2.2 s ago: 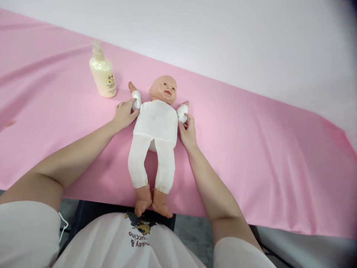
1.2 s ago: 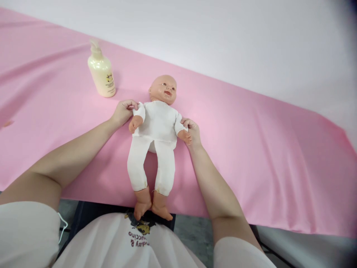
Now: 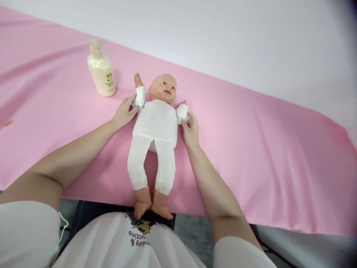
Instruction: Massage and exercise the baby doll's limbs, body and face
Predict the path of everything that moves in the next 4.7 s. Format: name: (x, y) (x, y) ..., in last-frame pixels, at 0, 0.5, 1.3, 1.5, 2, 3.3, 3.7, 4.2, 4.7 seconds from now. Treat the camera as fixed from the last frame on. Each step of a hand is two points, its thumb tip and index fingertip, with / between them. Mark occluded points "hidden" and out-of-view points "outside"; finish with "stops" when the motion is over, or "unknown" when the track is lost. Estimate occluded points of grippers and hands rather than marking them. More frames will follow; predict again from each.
left hand: (140, 109)/(139, 96) (141, 110)/(141, 97) (143, 113)/(137, 107) (142, 111)/(139, 106) (139, 109)/(134, 93) (140, 111)/(133, 109) (138, 109)/(136, 102) (137, 107)/(140, 97) (137, 107)/(139, 98)
right hand: (181, 119)/(185, 113) (180, 120)/(188, 112) (180, 124)/(184, 124) (178, 122)/(182, 116) (184, 118)/(192, 109) (181, 121)/(184, 123) (184, 118)/(191, 113) (181, 118)/(186, 109) (183, 117)/(185, 110)

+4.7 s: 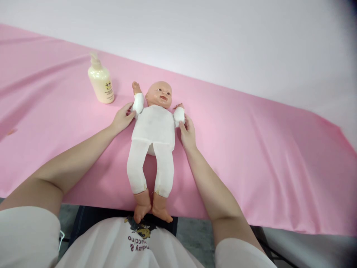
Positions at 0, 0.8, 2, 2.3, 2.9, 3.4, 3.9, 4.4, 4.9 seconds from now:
left hand: (135, 112)/(138, 104) (138, 115)/(137, 109) (135, 114)/(139, 109) (135, 114)/(139, 107) (134, 115)/(140, 107) (134, 116)/(140, 107) (138, 114)/(137, 109) (139, 116)/(134, 107) (142, 117)/(139, 106)
right hand: (180, 121)/(182, 114) (177, 126)/(182, 126) (178, 123)/(178, 115) (177, 122)/(180, 111) (177, 123)/(179, 115) (175, 123)/(178, 114) (179, 122)/(181, 121) (175, 125)/(178, 119) (171, 126)/(177, 119)

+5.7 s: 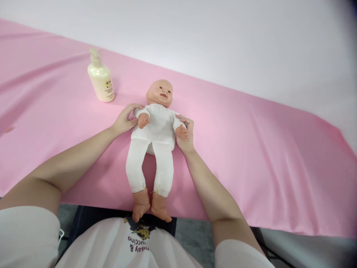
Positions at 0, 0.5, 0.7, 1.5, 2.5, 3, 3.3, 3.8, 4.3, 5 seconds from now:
left hand: (144, 120)/(142, 109) (141, 115)/(136, 104) (139, 110)/(133, 102) (137, 114)/(138, 101) (138, 114)/(137, 102) (137, 113)/(137, 109) (137, 113)/(136, 109) (137, 114)/(137, 103) (137, 112)/(138, 105) (136, 112)/(137, 106)
right hand: (176, 123)/(178, 120) (182, 124)/(190, 117) (184, 123)/(192, 117) (175, 122)/(183, 111) (177, 122)/(184, 112) (178, 126)/(183, 124) (178, 125)/(184, 125) (179, 121)/(184, 111) (177, 121)/(182, 110) (173, 124)/(182, 111)

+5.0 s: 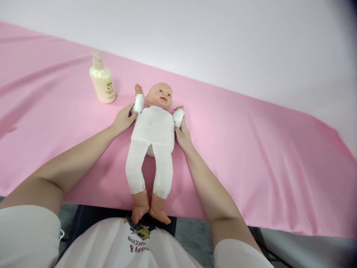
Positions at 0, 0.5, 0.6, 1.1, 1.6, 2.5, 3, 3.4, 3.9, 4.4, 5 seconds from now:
right hand: (173, 125)/(182, 113) (173, 125)/(183, 110) (173, 125)/(183, 110) (174, 126)/(184, 111) (176, 127)/(178, 127) (178, 123)/(181, 120) unknown

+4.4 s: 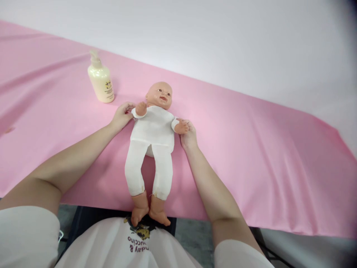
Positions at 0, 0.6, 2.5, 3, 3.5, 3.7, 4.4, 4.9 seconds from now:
left hand: (136, 115)/(136, 109) (136, 113)/(136, 102) (136, 110)/(135, 105) (136, 110)/(134, 111) (129, 108)/(126, 99) (121, 96)/(121, 95) (115, 96)/(110, 90) (131, 106)/(115, 92)
right hand: (178, 124)/(180, 124) (178, 122)/(185, 110) (178, 122)/(180, 119) (177, 120)/(175, 122) (185, 123)/(187, 118) (192, 126)/(190, 125) (171, 169)/(168, 166) (167, 204)/(160, 192)

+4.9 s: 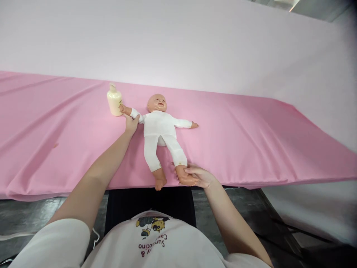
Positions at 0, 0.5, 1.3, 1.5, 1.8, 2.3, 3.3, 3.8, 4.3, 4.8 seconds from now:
left hand: (140, 115)/(125, 108) (150, 121)/(152, 116) (141, 115)/(136, 111) (143, 116)/(135, 110) (143, 116)/(136, 110) (153, 123)/(151, 118) (148, 118)/(141, 112) (141, 115)/(134, 108) (149, 119)/(148, 113) (153, 122)/(156, 119)
right hand: (184, 171)/(176, 169) (180, 132)/(171, 136) (186, 167)/(170, 164) (186, 170)/(172, 168) (193, 169)/(178, 164) (183, 133)/(173, 143) (186, 151)/(172, 156) (195, 169)/(180, 171) (179, 140)/(173, 150) (183, 133)/(173, 142)

